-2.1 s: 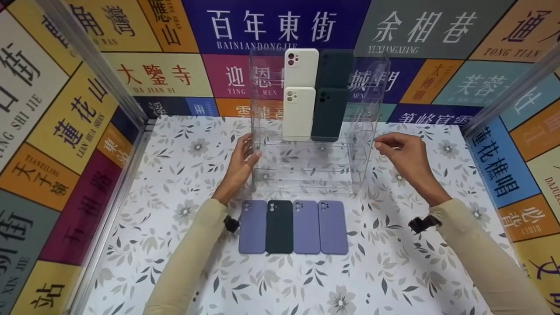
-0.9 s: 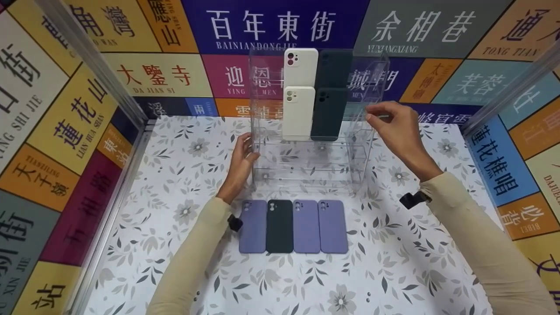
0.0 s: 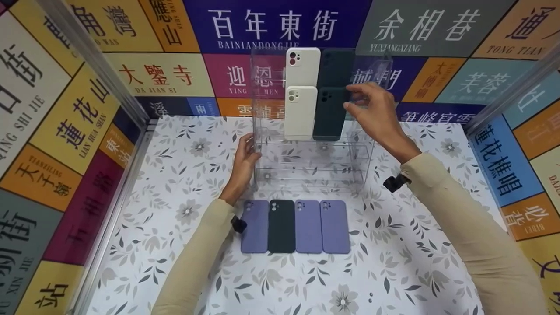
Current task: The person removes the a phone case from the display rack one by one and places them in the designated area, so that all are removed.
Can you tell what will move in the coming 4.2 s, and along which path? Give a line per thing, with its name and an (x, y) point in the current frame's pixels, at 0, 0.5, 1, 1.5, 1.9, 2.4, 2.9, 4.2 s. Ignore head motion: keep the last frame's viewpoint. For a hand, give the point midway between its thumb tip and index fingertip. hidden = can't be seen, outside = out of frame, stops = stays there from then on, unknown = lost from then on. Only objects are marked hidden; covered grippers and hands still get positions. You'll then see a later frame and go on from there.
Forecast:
dark green phone case: (331, 114) (331, 116) (339, 111) (339, 134) (340, 156) (345, 173) (360, 188) (363, 227)
right hand: (351, 93) (351, 92) (363, 90) (364, 114) (363, 136) (367, 155) (381, 165) (375, 198)

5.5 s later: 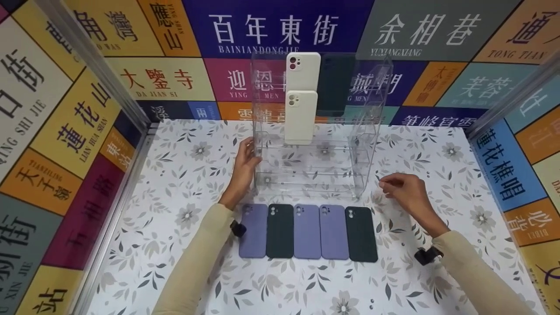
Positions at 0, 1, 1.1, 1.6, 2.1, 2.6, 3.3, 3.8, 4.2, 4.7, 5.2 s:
cream white phone case: (301, 117) (301, 117) (301, 117) (301, 117) (301, 117) (301, 117) (301, 117) (302, 117) (315, 119) (325, 144) (333, 164)
right hand: (385, 178) (400, 122) (397, 119) (379, 108) (354, 100) (331, 99) (317, 95) (322, 96) (338, 98) (346, 124) (354, 143)

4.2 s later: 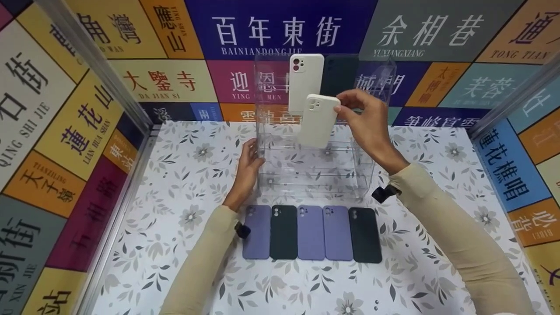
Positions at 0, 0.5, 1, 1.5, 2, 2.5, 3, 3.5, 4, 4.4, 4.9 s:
cream white phone case: (318, 121) (328, 146) (336, 166) (355, 179) (374, 195) (387, 217) (393, 232) (393, 233) stops
right hand: (341, 99) (349, 125) (358, 144) (376, 157) (395, 170) (403, 188) (403, 202) (402, 205) (401, 206) (398, 207) (405, 190)

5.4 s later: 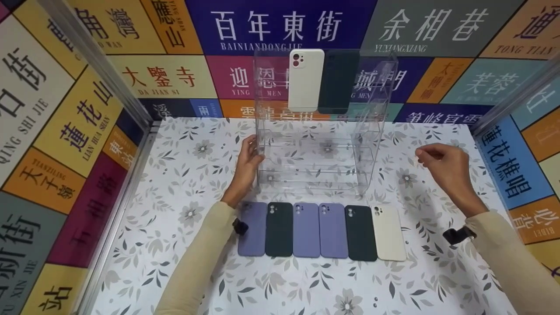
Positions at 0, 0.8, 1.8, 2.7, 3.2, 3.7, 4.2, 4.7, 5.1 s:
dark green phone case: (339, 81) (339, 81) (339, 81) (339, 81) (339, 82) (343, 84) (358, 90) (359, 129) (359, 161)
right hand: (421, 147) (409, 106) (379, 80) (367, 63) (362, 59) (369, 62) (386, 72) (386, 111) (384, 143)

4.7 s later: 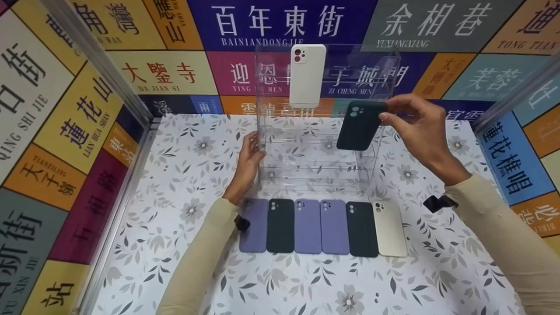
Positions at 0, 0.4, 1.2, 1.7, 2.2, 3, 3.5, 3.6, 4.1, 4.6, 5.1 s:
dark green phone case: (361, 125) (360, 157) (372, 188) (393, 200) (411, 219) (420, 231) stops
right hand: (388, 107) (386, 139) (398, 169) (418, 179) (431, 193) (434, 206) (431, 205) (431, 205) (429, 203) (428, 185) (422, 164)

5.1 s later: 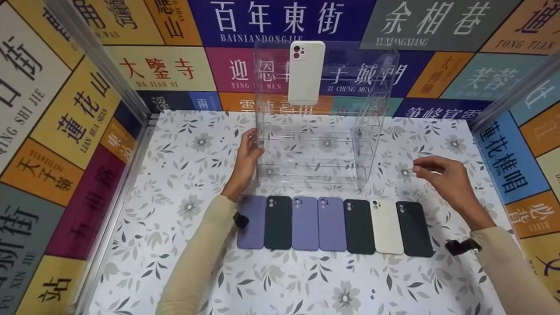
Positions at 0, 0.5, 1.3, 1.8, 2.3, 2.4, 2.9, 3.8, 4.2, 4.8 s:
right hand: (419, 162) (406, 143) (391, 122) (381, 108) (370, 94) (366, 92) (361, 86) (350, 60) (341, 56) (335, 55)

